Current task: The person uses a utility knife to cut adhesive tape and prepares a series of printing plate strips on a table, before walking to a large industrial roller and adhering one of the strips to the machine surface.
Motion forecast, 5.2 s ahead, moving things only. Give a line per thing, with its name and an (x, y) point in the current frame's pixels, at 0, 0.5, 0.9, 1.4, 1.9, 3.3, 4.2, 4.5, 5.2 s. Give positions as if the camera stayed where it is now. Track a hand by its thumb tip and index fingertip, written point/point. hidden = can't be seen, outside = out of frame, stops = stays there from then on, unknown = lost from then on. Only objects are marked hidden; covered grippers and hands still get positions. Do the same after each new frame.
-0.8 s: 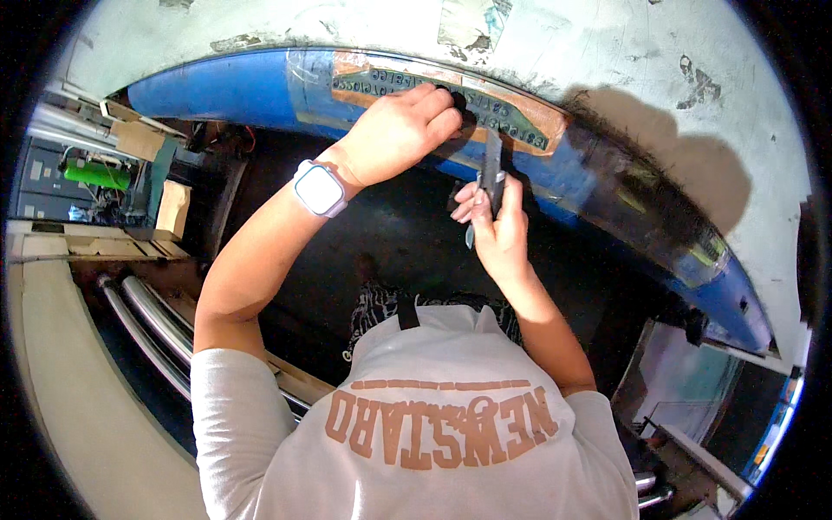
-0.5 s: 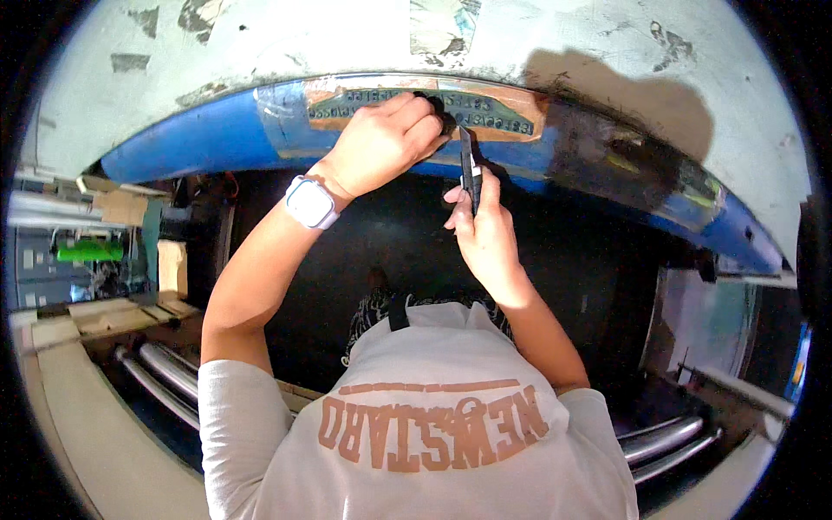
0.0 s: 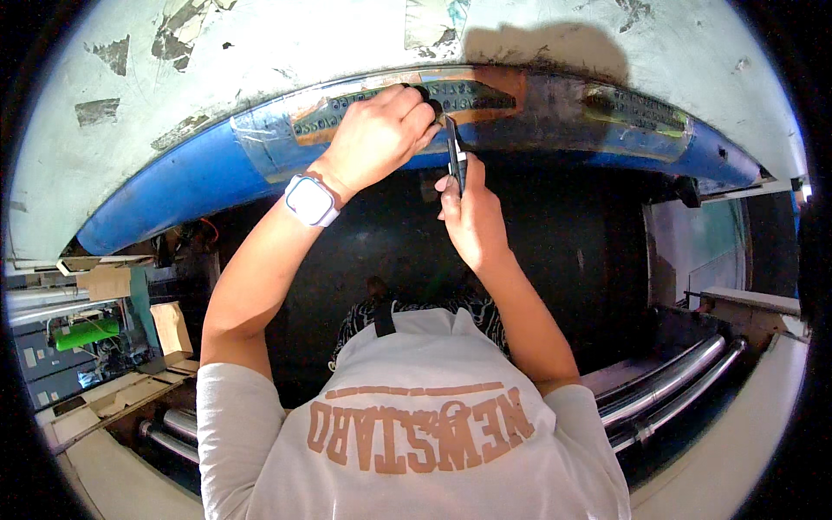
black utility knife: (456, 159) (459, 177) (477, 140) (481, 135) (481, 132) (464, 136) (466, 135) (461, 131) (466, 169)
left hand: (435, 129)/(418, 121) (432, 128)/(422, 121) (415, 137)/(421, 123) (430, 135)/(423, 113) (415, 135)/(420, 121) (436, 139)/(427, 129) (429, 141)/(423, 134) (426, 135)/(422, 128) (426, 150)/(431, 137)
right hand: (445, 184)/(461, 159) (456, 202)/(469, 186) (470, 137)/(468, 123) (470, 141)/(470, 121) (471, 142)/(473, 119) (454, 153)/(457, 132) (435, 136)/(465, 126) (434, 131)/(464, 124) (465, 163)/(459, 162)

